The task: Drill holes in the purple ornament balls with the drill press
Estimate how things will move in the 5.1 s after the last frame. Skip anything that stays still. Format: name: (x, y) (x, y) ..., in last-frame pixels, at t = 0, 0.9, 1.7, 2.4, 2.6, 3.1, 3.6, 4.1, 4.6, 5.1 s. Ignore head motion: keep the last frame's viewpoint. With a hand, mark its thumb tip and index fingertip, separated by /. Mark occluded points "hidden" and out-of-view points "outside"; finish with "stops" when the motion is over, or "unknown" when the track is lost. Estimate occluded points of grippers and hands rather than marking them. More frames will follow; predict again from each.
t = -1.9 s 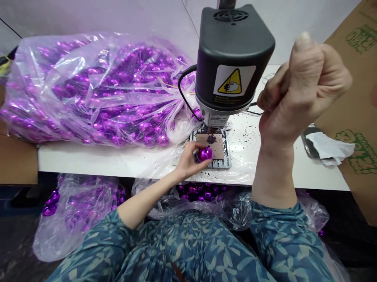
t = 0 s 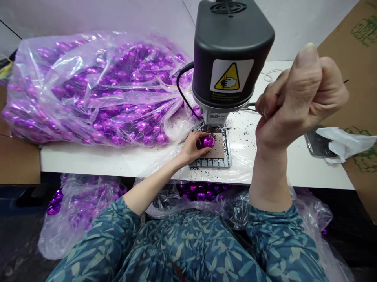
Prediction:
purple ornament ball: (208, 142) (210, 142) (197, 196) hidden hidden hidden hidden hidden hidden hidden
purple ornament ball: hidden hidden hidden hidden hidden (183, 120) (193, 137) (203, 137) (209, 139) (210, 143)
drill press feed lever: (252, 104) (249, 114) (250, 101) (252, 99) (252, 100) (252, 102) (250, 104) stops
left hand: (211, 148)/(208, 136) (214, 150)/(209, 136) (204, 187)/(202, 173) (179, 102)/(184, 93) (182, 101)/(185, 93) (185, 110)/(187, 115) (188, 127)/(194, 127) (202, 138)/(201, 130) (211, 146)/(207, 134) (214, 150)/(209, 136)
right hand: (310, 49)/(281, 104) (273, 127)/(276, 140) (311, 38)/(277, 96) (315, 35)/(276, 102) (311, 39)/(274, 102) (307, 49)/(276, 106) (309, 55)/(274, 108) (310, 60)/(282, 110) (310, 64)/(285, 112) (306, 67)/(279, 115)

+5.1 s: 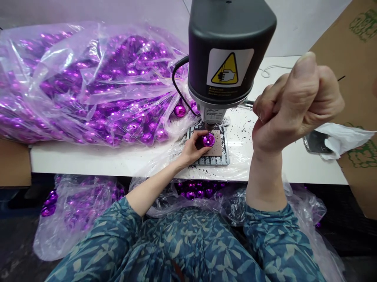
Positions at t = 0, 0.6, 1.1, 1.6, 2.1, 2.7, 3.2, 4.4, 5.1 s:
purple ornament ball: (208, 140) (209, 140) (209, 140) (202, 163) hidden hidden hidden hidden hidden
purple ornament ball: (180, 110) (180, 110) (180, 110) (180, 110) (179, 108) (172, 106) (193, 135) (208, 140) (207, 140)
drill press feed lever: (249, 103) (247, 109) (247, 112) (252, 95) (255, 90) (254, 92) (252, 97) (248, 106) (249, 103)
left hand: (211, 148)/(207, 134) (212, 148)/(206, 134) (212, 148)/(206, 134) (210, 170)/(205, 157) (180, 121)/(189, 116) (178, 114)/(180, 102) (193, 134)/(191, 129) (211, 147)/(207, 134) (211, 146)/(205, 134)
right hand: (311, 56)/(279, 111) (280, 114)/(273, 135) (256, 130)/(263, 147) outside/(287, 73) (319, 3)/(280, 80) (324, 6)/(279, 85) (317, 19)/(283, 87) (290, 93)/(276, 129) (297, 70)/(274, 117)

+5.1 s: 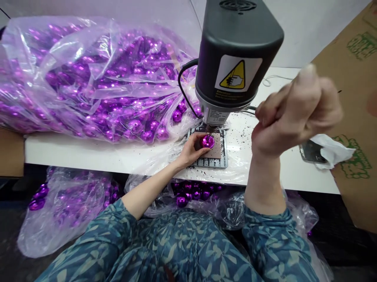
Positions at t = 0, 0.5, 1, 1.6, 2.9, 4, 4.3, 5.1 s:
purple ornament ball: (208, 142) (182, 195) hidden hidden hidden hidden hidden hidden
purple ornament ball: hidden hidden hidden (178, 126) (209, 141) (209, 141) (209, 141) hidden
drill press feed lever: (253, 108) (251, 107) (254, 101) (254, 103) (254, 107) (249, 116) (252, 112) (257, 99)
left hand: (211, 148)/(206, 136) (185, 203)/(191, 194) unknown
right hand: (300, 82)/(276, 123) (317, 46)/(284, 96) (322, 42)/(285, 107) (325, 42)/(292, 109) (320, 59)/(282, 112) (265, 133)/(267, 149) (282, 106)/(272, 137) (316, 38)/(296, 103)

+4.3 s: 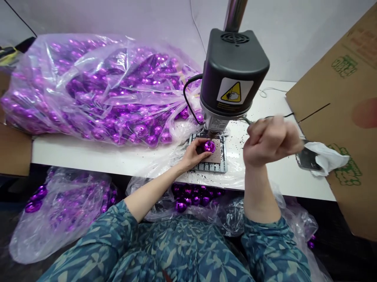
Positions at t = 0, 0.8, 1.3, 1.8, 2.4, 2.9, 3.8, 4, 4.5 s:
purple ornament ball: hidden hidden hidden (188, 133) (188, 138) (194, 142) (208, 147) stops
drill press feed lever: (247, 121) (251, 111) (251, 111) (249, 114) (247, 116) (247, 117) (248, 118) (248, 118) (245, 122)
left hand: (213, 152)/(208, 141) (184, 122)/(191, 117) (191, 120)/(192, 110) (183, 126)/(188, 129) (183, 131)/(195, 137) (195, 141)/(195, 136) (209, 154)/(208, 140) stops
right hand: (271, 117)/(265, 142) (291, 69)/(282, 115) (292, 72)/(280, 117) (292, 74)/(276, 116) (293, 79)/(273, 117) (296, 84)/(272, 118) (292, 86)/(273, 119) (289, 93)/(272, 125) (264, 131)/(266, 150)

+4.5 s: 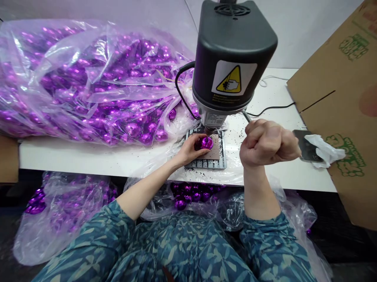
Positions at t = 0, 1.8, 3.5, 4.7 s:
purple ornament ball: hidden (190, 146) (187, 153) (207, 142)
drill press feed lever: (246, 116) (266, 84) (259, 89) (252, 110)
left hand: (209, 150)/(207, 137) (181, 136)/(195, 136) (187, 152)/(185, 144) (209, 150)/(205, 137)
right hand: (270, 126)/(270, 147) (280, 14)/(288, 43) outside/(291, 38) (351, 75)/(296, 50)

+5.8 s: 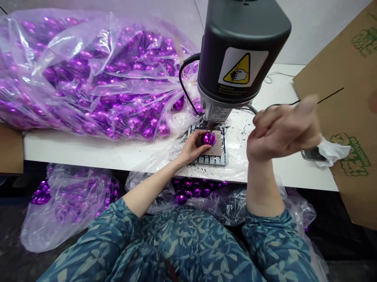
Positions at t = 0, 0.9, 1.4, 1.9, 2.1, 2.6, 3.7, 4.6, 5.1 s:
purple ornament ball: hidden (179, 100) (182, 123) (203, 134) (206, 137) (208, 139) (209, 139) hidden hidden
drill press feed lever: (252, 109) (260, 95) (260, 97) (259, 100) (258, 101) (256, 102) (254, 105) hidden hidden
large clear bag of purple ornaments: (94, 76) (94, 76) (94, 76) (94, 76) (94, 76) (94, 76) (94, 76) (97, 80) (92, 66)
left hand: (212, 145)/(207, 133) (188, 109)/(188, 105) (183, 119)/(181, 115) (205, 139)/(199, 129) (209, 145)/(204, 131) (209, 148)/(208, 132) (210, 147)/(206, 133) (85, 99)/(55, 99) (24, 11)/(40, 33)
right hand: (298, 101)/(266, 130) (337, 18)/(281, 91) (338, 20)/(284, 89) (341, 29)/(293, 86) (340, 31)/(295, 86) (332, 49)/(287, 103) (309, 76)/(276, 117) unknown

